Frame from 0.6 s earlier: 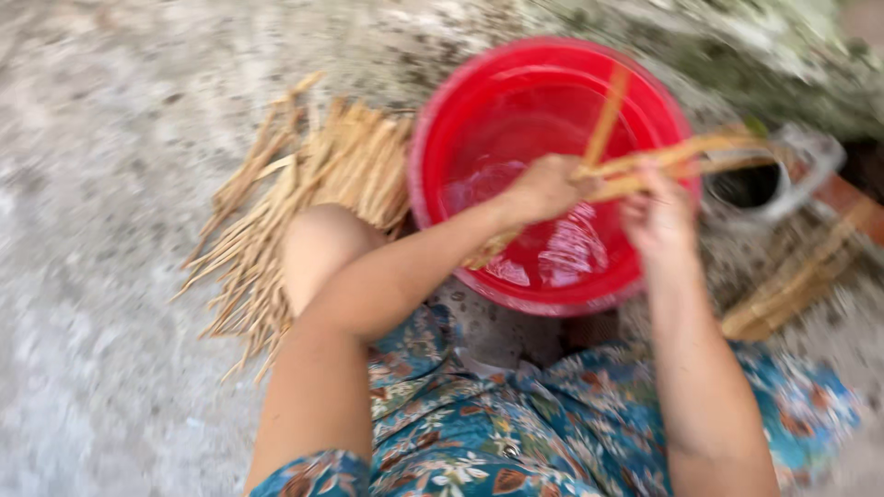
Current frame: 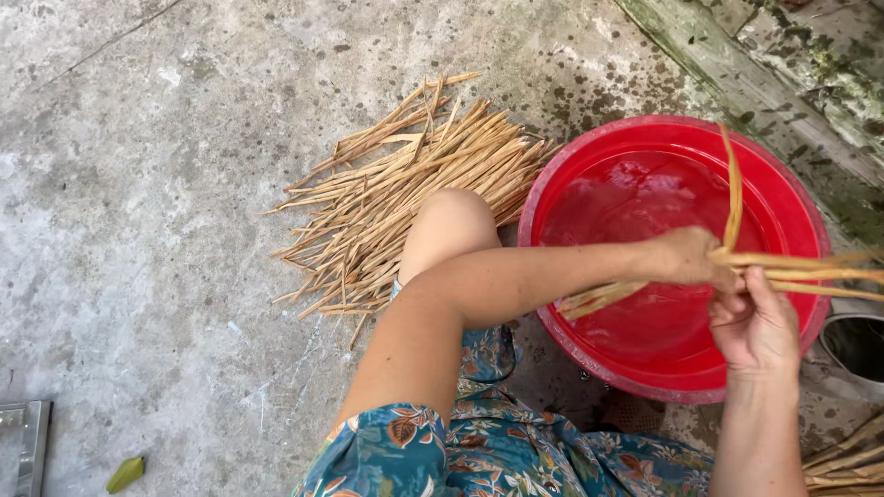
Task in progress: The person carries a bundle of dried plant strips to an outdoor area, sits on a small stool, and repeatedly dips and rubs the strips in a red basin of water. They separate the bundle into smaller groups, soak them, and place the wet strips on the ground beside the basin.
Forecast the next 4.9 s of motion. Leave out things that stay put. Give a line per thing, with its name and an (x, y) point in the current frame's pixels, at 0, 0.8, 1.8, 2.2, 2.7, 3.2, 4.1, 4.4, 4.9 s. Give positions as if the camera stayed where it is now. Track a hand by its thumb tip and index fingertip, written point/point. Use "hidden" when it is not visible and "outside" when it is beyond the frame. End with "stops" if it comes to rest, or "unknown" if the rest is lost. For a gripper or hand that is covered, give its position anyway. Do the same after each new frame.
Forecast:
bundle of dried plant strips: (732, 262) (713, 249) (722, 317) (733, 334) (727, 288) (699, 269) (795, 307) (775, 292) (826, 316)
left hand: (741, 280)/(724, 270) (725, 258)/(716, 274) (689, 350)/(647, 364) (676, 320)/(647, 327) (666, 220)/(644, 233) (687, 288)/(678, 299) (716, 319)/(724, 328) (709, 325)/(712, 322) (720, 344)/(704, 352)
right hand: (782, 265)/(755, 271) (773, 276)/(729, 259) (746, 288)/(734, 272) (878, 363)/(859, 350) outside (727, 273)/(694, 254) (794, 294)/(773, 281) (755, 281)/(754, 262) (882, 302)/(843, 282)

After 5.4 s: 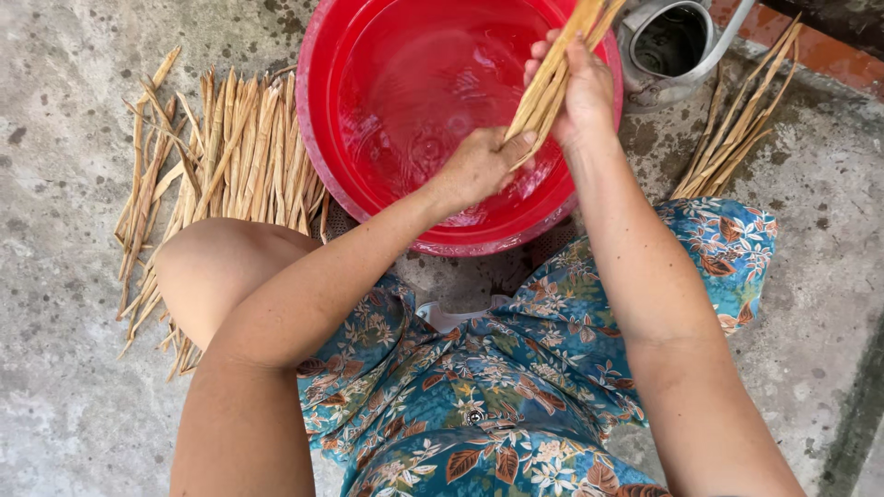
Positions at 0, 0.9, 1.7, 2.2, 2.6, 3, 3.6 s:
bundle of dried plant strips: (564, 62) (525, 62) (531, 68) (586, 53) (562, 70) (550, 60) (580, 61)
left hand: (531, 132)/(524, 160) (516, 132)/(515, 150) (493, 120)/(508, 132) (517, 133)/(522, 142) (517, 137)/(520, 168) (508, 130)/(513, 152) (496, 130)/(505, 122)
right hand: (577, 21)/(545, 26) (533, 50)/(512, 61) (492, 86)/(481, 68) outside (555, 31)/(538, 33) (506, 80)/(497, 64) (568, 35)/(556, 25)

